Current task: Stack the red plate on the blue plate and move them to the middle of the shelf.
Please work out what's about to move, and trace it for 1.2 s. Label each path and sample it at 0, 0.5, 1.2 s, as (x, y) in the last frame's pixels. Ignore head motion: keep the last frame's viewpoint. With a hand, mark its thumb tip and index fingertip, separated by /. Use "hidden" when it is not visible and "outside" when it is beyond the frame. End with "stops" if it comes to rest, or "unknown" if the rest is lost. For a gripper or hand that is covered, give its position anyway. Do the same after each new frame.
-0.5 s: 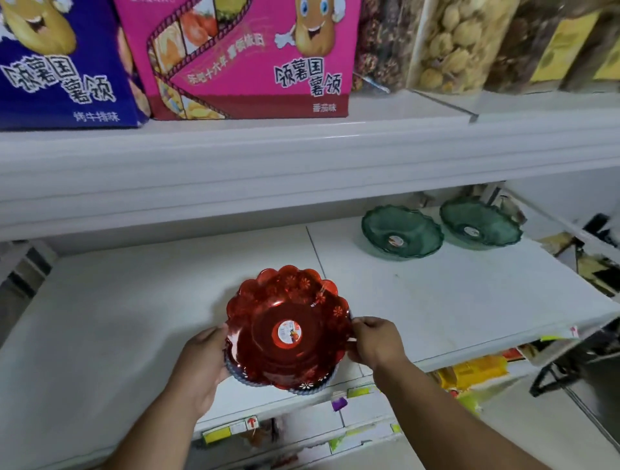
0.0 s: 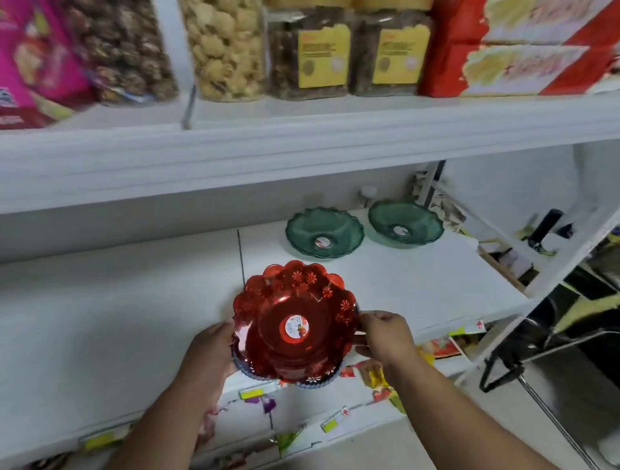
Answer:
stack of red and blue scalloped plates: (294, 325) (343, 323) (365, 307)
left hand: (240, 324)/(254, 327) (297, 318)/(306, 326) (324, 306)/(335, 311)
right hand: (361, 317)/(351, 325) (402, 304)/(395, 322) (415, 290)/(414, 310)

